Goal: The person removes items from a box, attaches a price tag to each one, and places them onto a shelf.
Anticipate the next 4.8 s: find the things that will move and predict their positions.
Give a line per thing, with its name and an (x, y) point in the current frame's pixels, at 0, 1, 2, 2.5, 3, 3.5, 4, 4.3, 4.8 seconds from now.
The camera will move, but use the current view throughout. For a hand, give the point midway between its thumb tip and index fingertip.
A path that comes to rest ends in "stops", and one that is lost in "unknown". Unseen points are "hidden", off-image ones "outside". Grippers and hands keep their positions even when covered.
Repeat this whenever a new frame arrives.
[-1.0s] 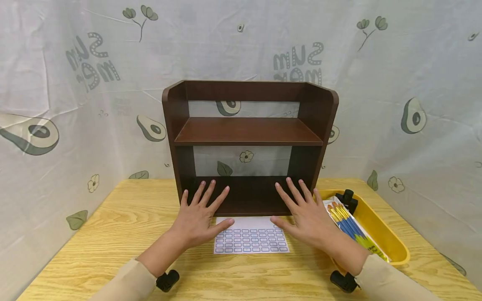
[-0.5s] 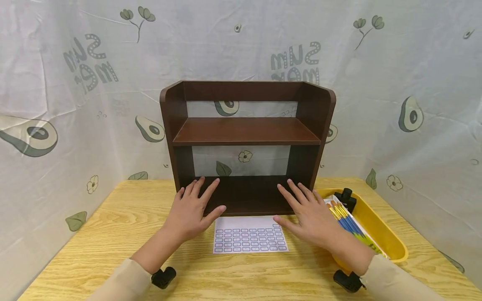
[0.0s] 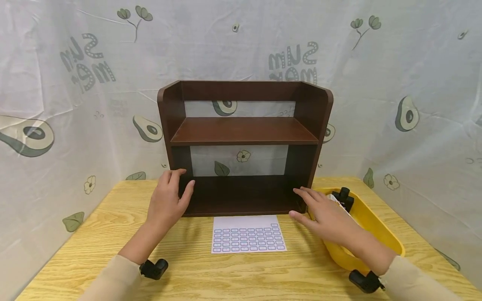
pack of artist paintbrushes: (340, 209) (346, 226) (346, 226) (345, 223) (348, 211) (354, 196) (360, 180) (364, 168) (340, 180)
left hand: (195, 178) (179, 169) stops
right hand: (296, 201) (351, 216) (352, 220) (350, 220) (354, 209) (360, 197) unknown

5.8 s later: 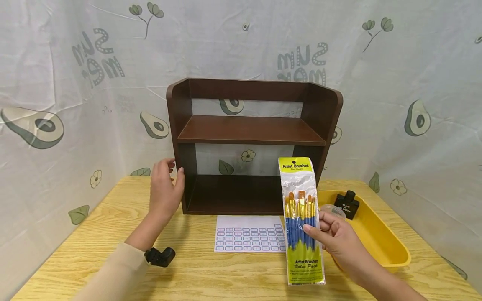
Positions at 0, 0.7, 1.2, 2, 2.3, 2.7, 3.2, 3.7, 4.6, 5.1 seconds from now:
pack of artist paintbrushes: (301, 221) (284, 237) (274, 245) (266, 251) (264, 253) (266, 258) (267, 260) (264, 264) stops
sheet of price label stickers: (251, 233) (251, 233) (248, 234) (243, 236) (237, 240) (229, 244) (220, 245) (210, 251) (208, 230) (224, 233)
small blue-bordered price label: (278, 226) hidden hidden hidden hidden hidden hidden hidden (238, 208) (257, 210)
left hand: (184, 165) (228, 204) (248, 226) (244, 231) (238, 235) (231, 236) (222, 237) (210, 239) (216, 212) (228, 214)
right hand: (307, 221) (291, 235) (280, 244) (271, 249) (270, 252) (271, 255) (273, 258) (282, 260) (281, 228) (271, 217)

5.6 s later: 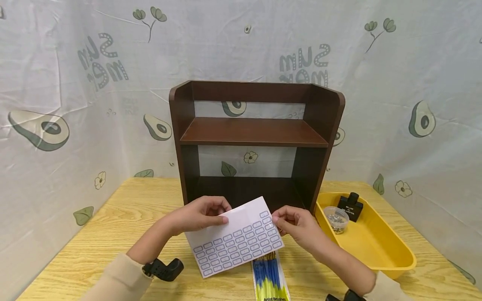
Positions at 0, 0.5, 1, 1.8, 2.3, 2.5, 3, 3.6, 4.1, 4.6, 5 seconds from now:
sheet of price label stickers: (234, 237) (229, 246) (226, 249) (227, 252) (224, 253) (224, 253) (224, 257) (222, 257) (219, 258) (216, 257) (202, 260)
small blue-bordered price label: (264, 214) (256, 218) (252, 220) (253, 221) (252, 225) (252, 225) (252, 226) (252, 225) (251, 227) (255, 229) (263, 228)
left hand: (234, 221) (245, 225) (252, 223) (254, 227) (251, 230) (252, 231) (256, 229) (253, 227) (249, 228) (240, 226) (226, 228)
right hand: (276, 220) (269, 224) (264, 224) (260, 224) (258, 227) (259, 228) (260, 228) (260, 228) (260, 231) (263, 231) (270, 230)

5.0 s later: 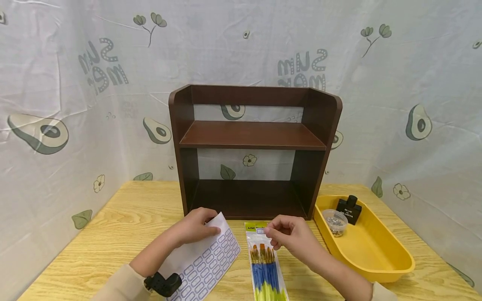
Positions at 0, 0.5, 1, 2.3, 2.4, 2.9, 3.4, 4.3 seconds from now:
sheet of price label stickers: (201, 263) (197, 268) (196, 270) stops
small blue-bordered price label: (261, 231) (268, 234) (267, 236) (263, 255) stops
left hand: (225, 231) (211, 238) (210, 241) (246, 250) (247, 251) (253, 257) (255, 258) (258, 263)
right hand: (269, 232) (276, 237) (276, 239) (271, 258) stops

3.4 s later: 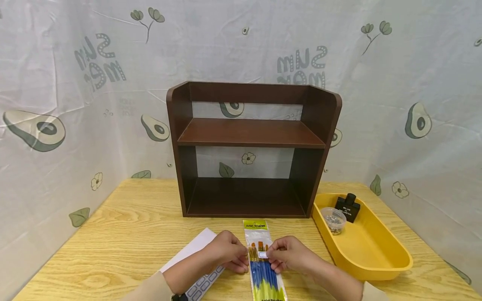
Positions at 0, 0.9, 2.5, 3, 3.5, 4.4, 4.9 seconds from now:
pack of artist paintbrushes: (263, 265) (263, 265) (263, 265) (263, 265) (263, 265) (261, 261) (255, 245)
small blue-bordered price label: (263, 254) (263, 255) (262, 259) (262, 260) (261, 258) (260, 254) (255, 236)
left hand: (254, 256) (257, 261) (256, 262) (256, 261) (256, 260) (255, 251) (246, 234)

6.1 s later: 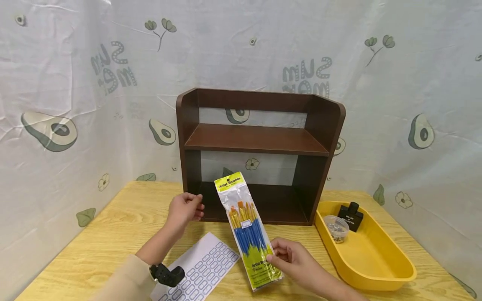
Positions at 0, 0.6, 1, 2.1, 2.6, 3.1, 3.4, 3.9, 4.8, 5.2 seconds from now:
pack of artist paintbrushes: (247, 230) (255, 193) (266, 164) (261, 140) stops
small blue-bordered price label: (246, 223) (255, 188) (266, 157) (262, 132) stops
left hand: (206, 199) (191, 180) stops
right hand: (270, 256) (275, 223) (282, 192) (273, 154) (269, 147) (270, 145) (271, 145) (272, 144) (275, 153) (272, 157)

